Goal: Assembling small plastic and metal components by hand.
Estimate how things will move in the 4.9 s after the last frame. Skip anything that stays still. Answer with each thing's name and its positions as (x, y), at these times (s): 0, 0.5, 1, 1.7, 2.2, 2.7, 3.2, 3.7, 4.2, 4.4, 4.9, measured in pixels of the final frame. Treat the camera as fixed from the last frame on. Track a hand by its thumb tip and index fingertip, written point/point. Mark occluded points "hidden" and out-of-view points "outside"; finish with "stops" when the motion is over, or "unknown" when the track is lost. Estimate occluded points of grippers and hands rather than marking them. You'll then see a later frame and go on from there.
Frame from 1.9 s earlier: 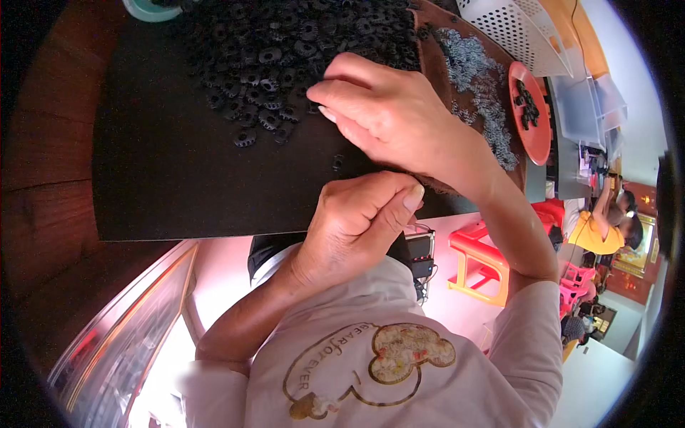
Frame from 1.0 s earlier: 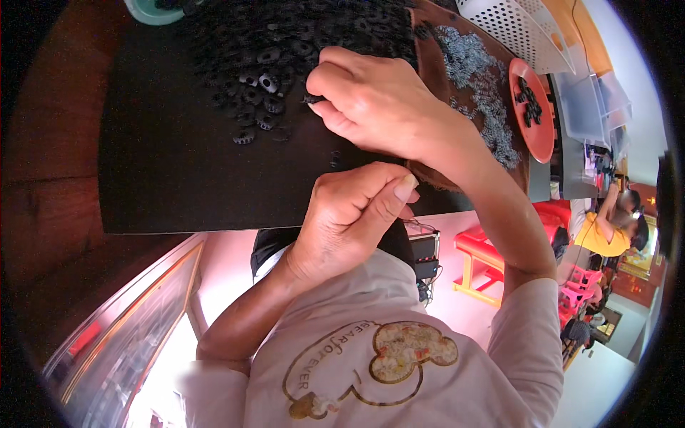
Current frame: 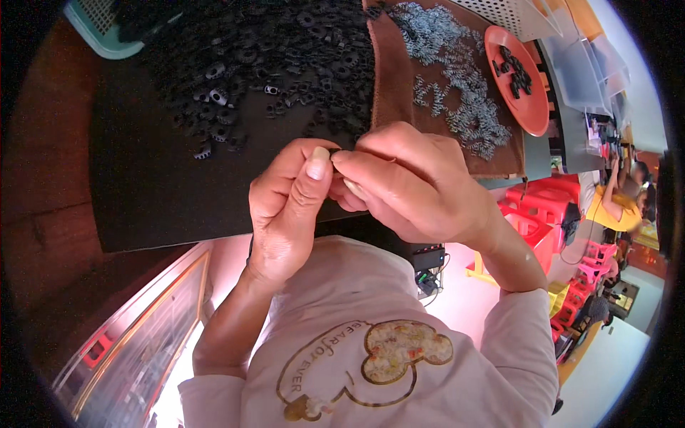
black plastic cord-lock housing: (335, 160) (349, 172) (355, 175) (354, 171) (355, 171) (345, 162) (349, 162) (356, 166) (358, 163) stops
left hand: (317, 157)/(350, 164) (330, 167)/(353, 175) (333, 169)/(356, 176) (331, 166)/(356, 171) (333, 167)/(358, 169) (326, 157)/(353, 163) (327, 157)/(356, 163) (332, 161)/(358, 164) (334, 161)/(358, 166) (336, 163)/(359, 167) (340, 160)/(363, 167)
right hand: (358, 187)/(347, 158) (355, 190)/(353, 152) (366, 196)/(353, 154) (388, 158)/(390, 141) (386, 166)/(381, 154) (374, 164)/(377, 143) (357, 177)/(363, 161) (358, 182)/(374, 169) (360, 181)/(379, 167) (362, 181)/(379, 169) (372, 169)/(379, 163)

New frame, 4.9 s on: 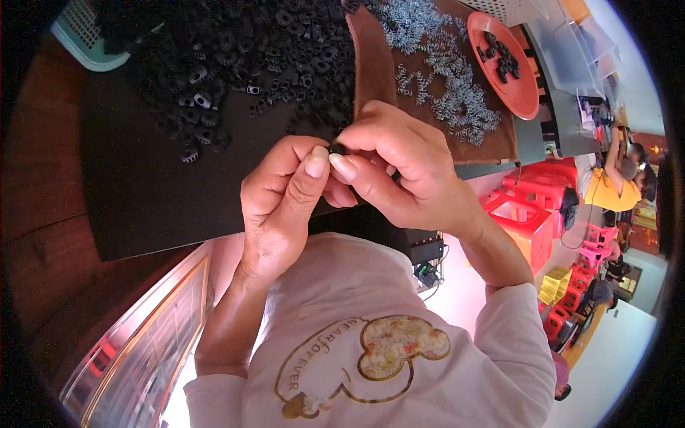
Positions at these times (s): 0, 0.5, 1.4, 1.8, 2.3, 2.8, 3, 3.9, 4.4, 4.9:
black plastic cord-lock housing: (336, 152) (327, 165) (322, 164) (324, 166) (319, 159) (329, 163) (335, 163) (327, 171) (335, 175) (333, 177)
left hand: (314, 152)/(340, 158) (303, 154)/(337, 162) (290, 147)/(331, 157) (289, 149)/(333, 159) (279, 141)/(325, 150) (298, 145)/(334, 157) (310, 148)/(340, 158) (292, 144)/(339, 156) (308, 154)/(341, 162) (304, 156)/(343, 167)
right hand: (348, 159)/(354, 153) (346, 160)/(347, 159) (341, 171)/(347, 163) (341, 174)/(348, 165) (334, 179)/(334, 155) (342, 179)/(345, 160) (348, 177)/(349, 160) (343, 183)/(348, 168) (341, 189)/(344, 170) (344, 185)/(341, 167)

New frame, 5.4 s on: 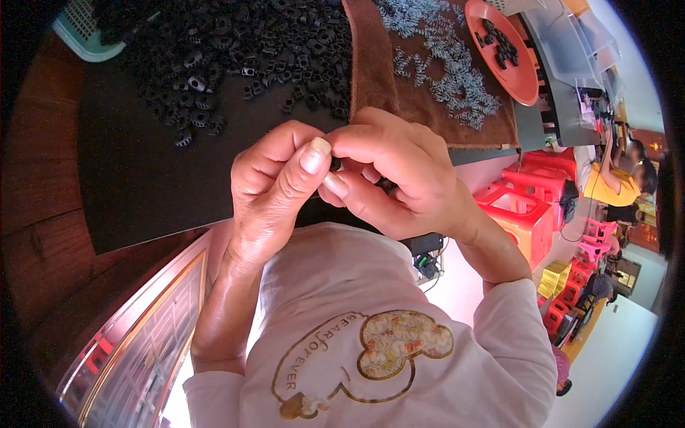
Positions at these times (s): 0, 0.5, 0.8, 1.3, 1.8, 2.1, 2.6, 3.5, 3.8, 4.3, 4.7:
black plastic cord-lock housing: (334, 164) (325, 140) (324, 137) (329, 141) (334, 143) (326, 141) (333, 147) (336, 156) (339, 157) (343, 164) (347, 167)
left hand: (313, 146)/(334, 155) (306, 147)/(334, 151) (304, 143)/(331, 160) (307, 143)/(331, 161) (313, 147)/(335, 161) (299, 132)/(327, 155) (310, 137)/(333, 151) (311, 142)/(336, 158) (317, 143)/(339, 161) (324, 153)/(343, 167) (328, 156)/(344, 171)
right hand: (341, 178)/(331, 157) (332, 156)/(330, 137) (333, 154)/(328, 141) (338, 155)/(335, 144) (343, 157)/(341, 148) (351, 160)/(342, 148) (351, 154)/(358, 157) (348, 143)/(357, 152) (353, 145)/(361, 153) (357, 154)/(366, 160) (362, 155)/(372, 166)

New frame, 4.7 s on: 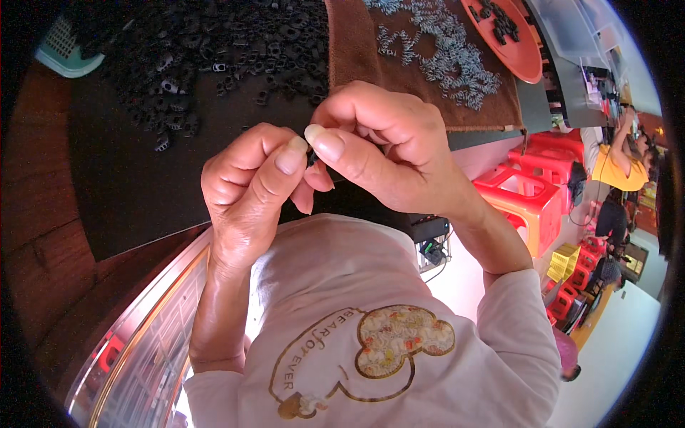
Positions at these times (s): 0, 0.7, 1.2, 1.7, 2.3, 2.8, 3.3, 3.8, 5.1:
black plastic cord-lock housing: (310, 156) (315, 154) (316, 155) (311, 154) (307, 147) (297, 141) (289, 145) (292, 150) (292, 152)
left hand: (289, 145)/(312, 160) (295, 141)/(315, 158) (297, 144)/(315, 158) (289, 142)/(310, 154) (284, 139)/(308, 154) (271, 137)/(303, 153) (264, 144)/(301, 148) (264, 139)/(296, 156) (269, 148)/(294, 155)
right hand: (321, 142)/(339, 153) (328, 144)/(326, 144) (329, 147)/(331, 148) (327, 146)/(335, 158) (326, 139)/(333, 155) (321, 128)/(332, 142) (301, 152)/(301, 140) (401, 63)/(401, 57) (406, 62)/(405, 51)

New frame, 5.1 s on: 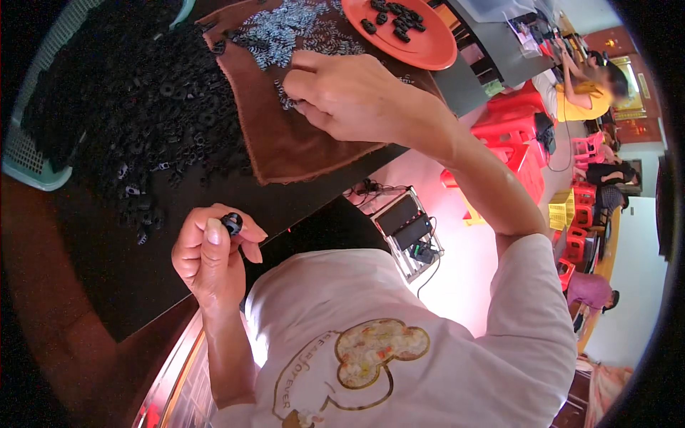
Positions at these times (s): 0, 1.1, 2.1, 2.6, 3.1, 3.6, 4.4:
black plastic cord-lock housing: (231, 224) (229, 218) (231, 220) (231, 221) (231, 221) (217, 212) (216, 214)
small metal coil spring: hidden hidden hidden hidden (281, 69) (217, 194) (243, 190)
left hand: (211, 228)/(236, 224) (211, 217)/(234, 224) (209, 221)/(234, 222) (208, 223)/(236, 225) (209, 223)/(235, 224) (191, 215)/(224, 213) (190, 217)/(225, 214)
right hand: (312, 104)/(309, 93) (317, 88)/(326, 83) (332, 66)/(323, 61) (295, 79)/(286, 72) (289, 79)/(298, 67) (236, 179)/(238, 171) (262, 176)/(258, 173)

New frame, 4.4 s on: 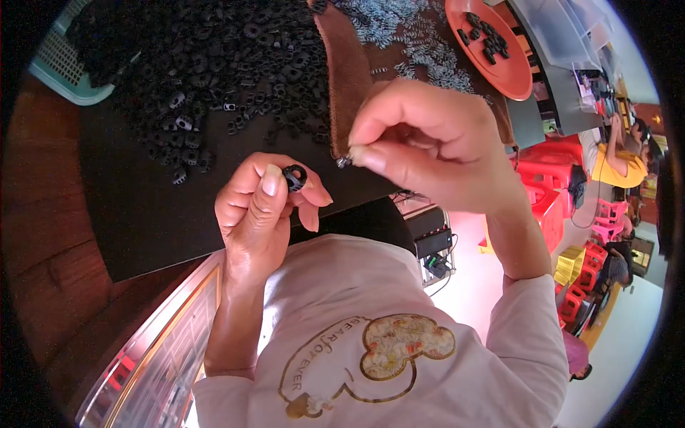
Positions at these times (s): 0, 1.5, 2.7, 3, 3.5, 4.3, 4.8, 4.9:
black plastic cord-lock housing: (294, 178) (306, 194) (310, 192) (304, 189) (288, 179) (295, 177) (303, 175) (306, 175)
small black plastic plunger: hidden hidden hidden hidden (310, 141) (300, 169) (311, 169) (314, 170)
left hand: (266, 172)/(302, 180) (284, 187)/(308, 199) (290, 187)/(307, 196) (284, 183)/(306, 193) (261, 173)/(293, 181) (269, 171)/(298, 179) (278, 170)/(301, 164) (280, 169)/(303, 165)
right hand: (369, 154)/(367, 150) (261, 129)/(260, 119) (235, 128)/(230, 118) (236, 126)/(233, 114) (333, 141)/(317, 131) (321, 163)/(310, 161) (334, 168)/(332, 167) (336, 169)/(334, 163)

